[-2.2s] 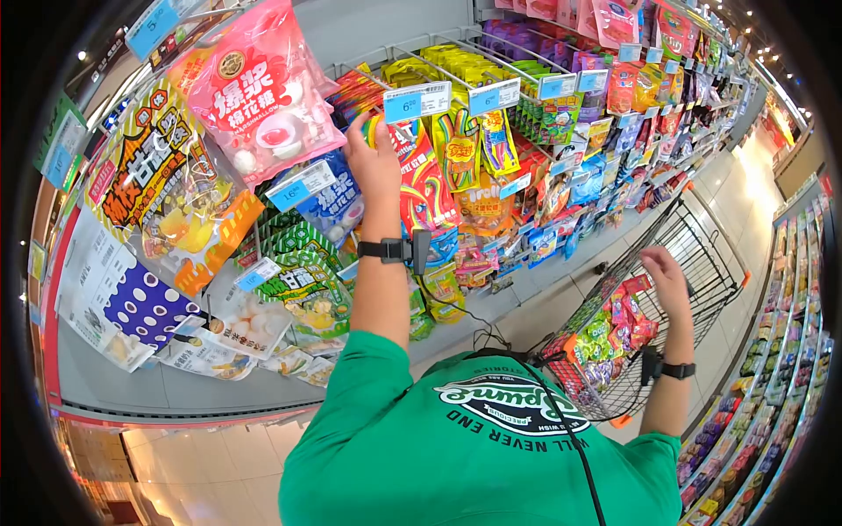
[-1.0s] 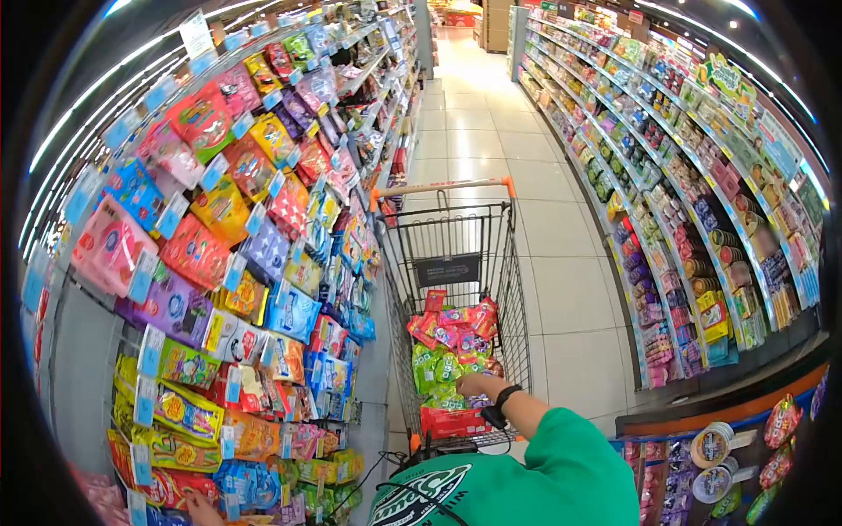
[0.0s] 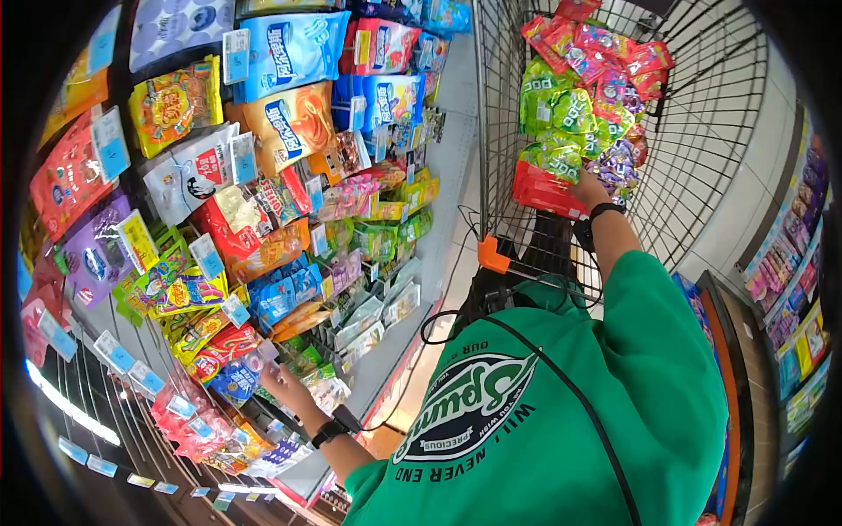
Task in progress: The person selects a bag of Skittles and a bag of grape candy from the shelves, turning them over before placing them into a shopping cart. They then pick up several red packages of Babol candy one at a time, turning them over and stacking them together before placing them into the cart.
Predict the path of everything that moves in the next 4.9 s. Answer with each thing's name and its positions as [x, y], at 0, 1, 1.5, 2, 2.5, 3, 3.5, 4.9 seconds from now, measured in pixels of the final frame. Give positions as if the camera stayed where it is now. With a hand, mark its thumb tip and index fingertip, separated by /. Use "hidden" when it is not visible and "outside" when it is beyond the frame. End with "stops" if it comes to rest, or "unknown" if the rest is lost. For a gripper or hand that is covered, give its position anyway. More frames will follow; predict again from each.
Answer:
red Skittles bag: [550, 191] [561, 192] [256, 410] [245, 389] [243, 382] [222, 349] stops
left hand: [280, 366]/[268, 362] [307, 355]/[301, 350] [289, 425]/[280, 400] [258, 399]/[257, 385] [251, 392]/[249, 378] [228, 358]/[227, 345] [234, 354]/[232, 349] [308, 378]/[294, 375]
right hand: [571, 186]/[578, 175] [558, 222]/[569, 209] [317, 433]/[293, 429] [319, 430]/[305, 428] [333, 423]/[324, 418] [336, 418]/[330, 413] [350, 398]/[346, 390] [563, 198]/[562, 182]

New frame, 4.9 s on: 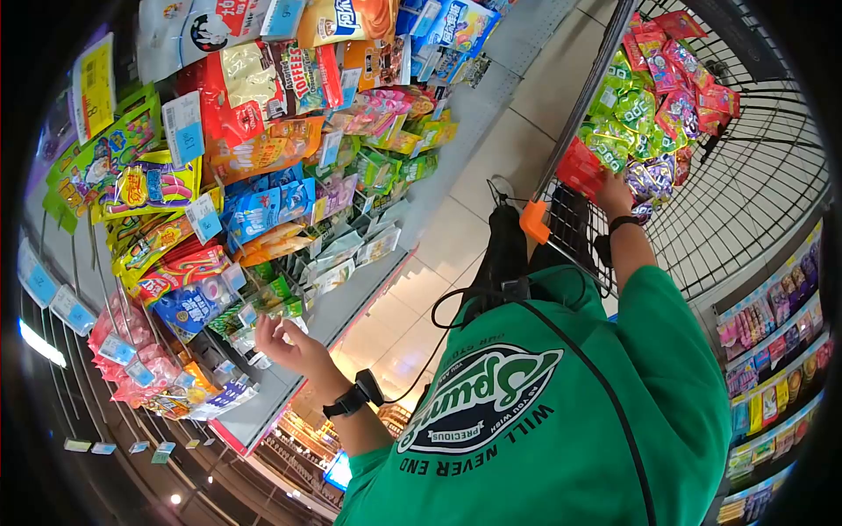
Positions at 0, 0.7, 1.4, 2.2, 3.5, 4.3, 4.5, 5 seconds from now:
red Skittles bag: [583, 171] [621, 166] [236, 359] [190, 319] [174, 271] stops
red Skittles bag: hidden hidden hidden hidden [587, 205] [583, 165] [583, 165] [452, 433]
left hand: [284, 322]/[266, 318] [318, 298]/[307, 292] [247, 372]/[247, 352] [199, 332]/[197, 315] [278, 289]/[266, 282] [403, 311]/[402, 303] [391, 270]/[389, 260] [364, 368]/[342, 335]
right hand: [603, 187]/[606, 171] [614, 189]/[623, 169] [296, 453]/[281, 434] [361, 440]/[362, 431] [617, 196]/[626, 189] [596, 186]/[599, 184] [602, 186]/[606, 177] [455, 374]/[482, 346]

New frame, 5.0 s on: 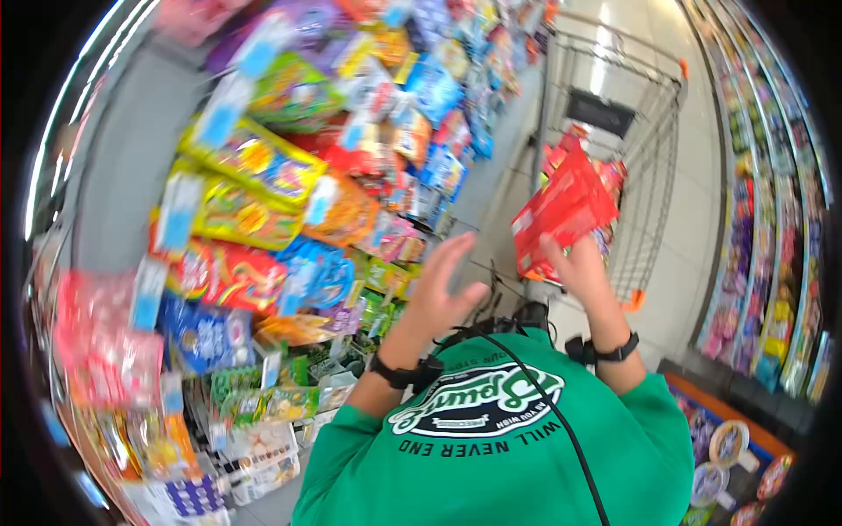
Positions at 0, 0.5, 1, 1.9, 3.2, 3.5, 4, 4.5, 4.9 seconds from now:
red Skittles bag: [566, 210] [245, 329] [237, 319] [242, 309] [225, 314] [223, 322] [227, 311] [229, 293] [228, 311]
left hand: [477, 282]/[463, 244] [271, 341]/[275, 324] [256, 325]/[262, 310] [247, 307]/[247, 295] [206, 303]/[209, 290] [197, 308]/[202, 296] [196, 295]/[207, 289] [189, 284]/[190, 278] [198, 299]/[203, 289]
right hand: [544, 244]/[549, 228] [374, 390]/[362, 373] [390, 394]/[382, 380] [396, 376]/[391, 365] [397, 371]/[390, 356] [397, 370]/[392, 356] [403, 368]/[397, 354] [410, 363]/[405, 349] [409, 358]/[405, 344]

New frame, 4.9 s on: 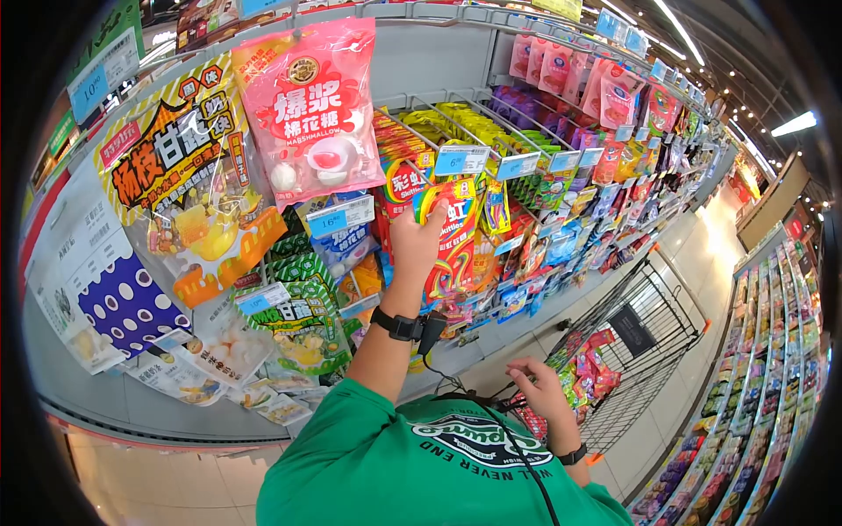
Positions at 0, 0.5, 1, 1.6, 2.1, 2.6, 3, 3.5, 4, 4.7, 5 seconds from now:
red Skittles bag: [450, 237] [448, 233] [448, 233] [427, 224] [409, 210] stops
red Skittles bag: hidden hidden hidden hidden hidden hidden hidden [533, 400] [542, 411] [638, 316] [499, 339]
red Skittles bag: hidden hidden hidden hidden hidden hidden hidden [529, 403] [539, 413] [634, 309] [526, 329]
red Skittles bag: hidden hidden hidden hidden hidden hidden hidden [529, 403] [539, 413] [639, 305] [564, 338]
left hand: [443, 205]/[439, 204] [440, 202]/[435, 202] [440, 198]/[433, 201] [410, 200]/[383, 192] [443, 233]/[436, 226] [451, 272]/[439, 260] [471, 320]/[466, 306] [493, 349]/[491, 344] [505, 363]/[503, 358] [616, 379]/[612, 337] [525, 352]/[540, 337]
right hand: [513, 374]/[511, 365] [514, 374]/[512, 365] [513, 376]/[511, 367] [521, 372]/[519, 363] [562, 366]/[560, 362] [565, 408]/[566, 410] [534, 409]/[536, 407] [542, 412]/[540, 408] [541, 418]/[543, 419] [600, 359]/[613, 331] [547, 387]/[583, 344]

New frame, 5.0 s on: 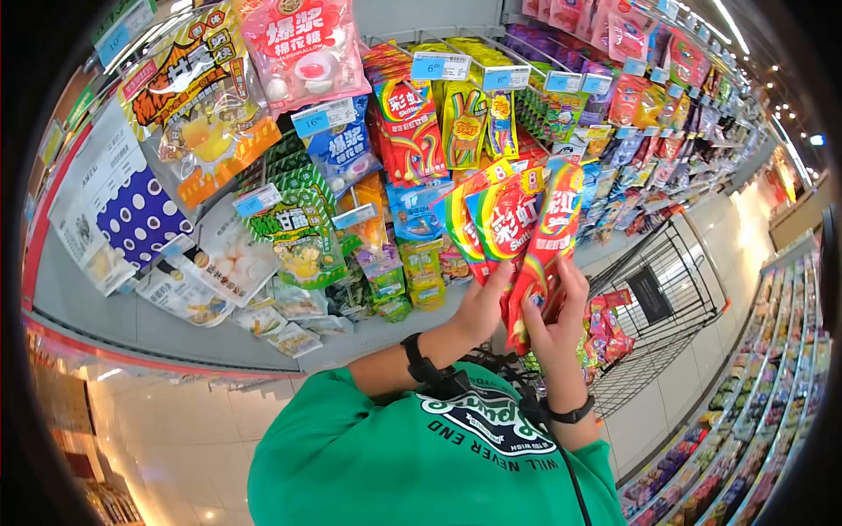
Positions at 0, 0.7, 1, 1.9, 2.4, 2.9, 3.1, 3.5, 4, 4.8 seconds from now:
red Skittles bag: [467, 234] [405, 209] [403, 166] [416, 141] [383, 117] [383, 117] [383, 117] [383, 117] [383, 117] hidden
red Skittles bag: [507, 237] [490, 260] [503, 271] [527, 277] [533, 265] [523, 262] [514, 259] [468, 197] [445, 162] [413, 127]
red Skittles bag: [547, 250] [505, 277] [521, 288] [541, 293] [550, 283] [545, 283] [551, 270] [522, 258] [524, 273] [489, 195]
left hand: [504, 262]/[525, 251] [433, 220]/[448, 216] [416, 159]/[423, 167] [414, 119]/[413, 126] [426, 145]/[421, 138] [463, 173]/[463, 173] [492, 246]/[504, 241] [455, 171]/[460, 172] [425, 131]/[427, 135] [459, 164]/[455, 146]
right hand: [526, 305]/[569, 259] [495, 292]/[497, 278] [506, 296]/[509, 283] [536, 295]/[533, 285] [543, 288]/[544, 277] [534, 290]/[543, 277] [533, 278]/[547, 262] [519, 267]/[524, 257] [529, 274]/[531, 262] [494, 197]/[496, 188]

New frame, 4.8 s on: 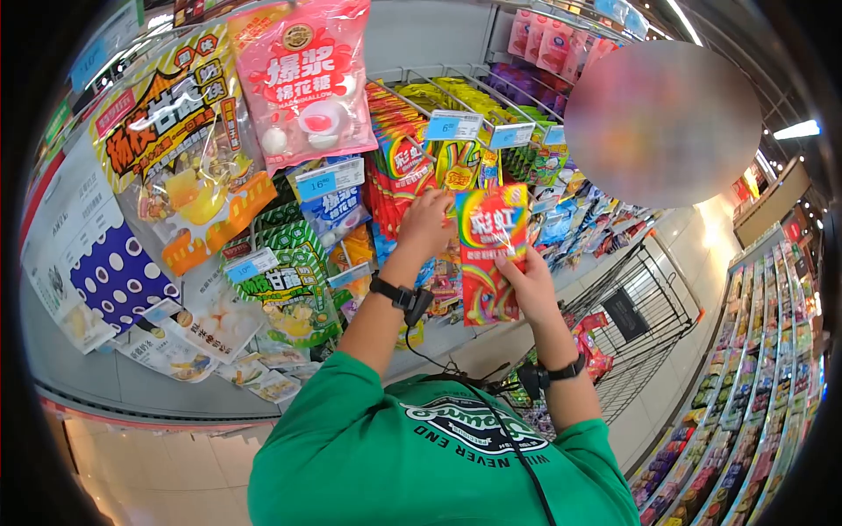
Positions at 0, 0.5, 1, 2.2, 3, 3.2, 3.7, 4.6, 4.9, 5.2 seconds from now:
red Skittles bag: [492, 254] [444, 217] [428, 197] [411, 186] stops
purple grape candy bag: hidden hidden hidden [554, 409] [544, 410] [544, 410] [575, 396] [639, 335] [614, 353] [578, 379]
left hand: [456, 219]/[452, 200] [404, 210]/[407, 205] [408, 192]/[397, 174] [437, 212]/[427, 203] [562, 345]/[554, 337] [564, 339]/[558, 336] [573, 342]/[569, 336] [646, 327]/[638, 327] [620, 349]/[611, 348] [584, 379]/[572, 376]
right hand: [500, 258]/[500, 248] [446, 212]/[445, 206] [430, 179]/[433, 181] [562, 418]/[562, 420] [552, 416]/[550, 418] [551, 417]/[548, 421] [581, 396]/[578, 398] [656, 335]/[655, 310] [628, 353]/[627, 349] [593, 381]/[596, 376]

